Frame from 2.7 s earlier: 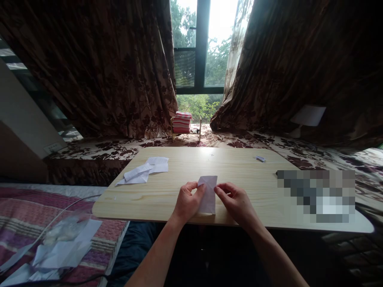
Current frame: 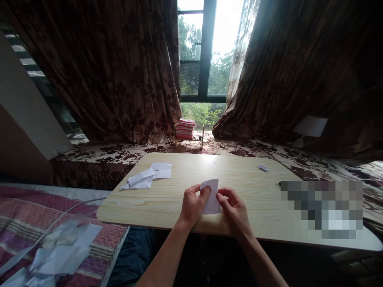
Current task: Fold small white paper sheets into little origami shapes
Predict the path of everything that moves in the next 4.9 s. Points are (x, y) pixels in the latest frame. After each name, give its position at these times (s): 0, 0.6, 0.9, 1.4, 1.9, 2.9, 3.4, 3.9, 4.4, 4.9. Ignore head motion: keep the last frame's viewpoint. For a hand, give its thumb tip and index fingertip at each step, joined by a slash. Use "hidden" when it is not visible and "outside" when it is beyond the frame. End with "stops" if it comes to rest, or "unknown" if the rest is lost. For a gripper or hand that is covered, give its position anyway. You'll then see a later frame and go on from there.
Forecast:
small white paper sheet: (211, 197) (214, 193) (213, 193) (213, 193) (216, 203) (213, 205) stops
left hand: (210, 187)/(212, 192) (213, 192)/(213, 196) (212, 192)/(212, 198) (213, 193)/(213, 197) (215, 198)/(217, 202) (214, 195)/(217, 193) (213, 195)/(216, 195) stops
right hand: (218, 193)/(217, 193) (228, 189)/(225, 187) (228, 190)/(224, 189) (226, 191)/(222, 190) (220, 192)/(219, 196) (219, 192)/(218, 196) (217, 194)/(215, 198) stops

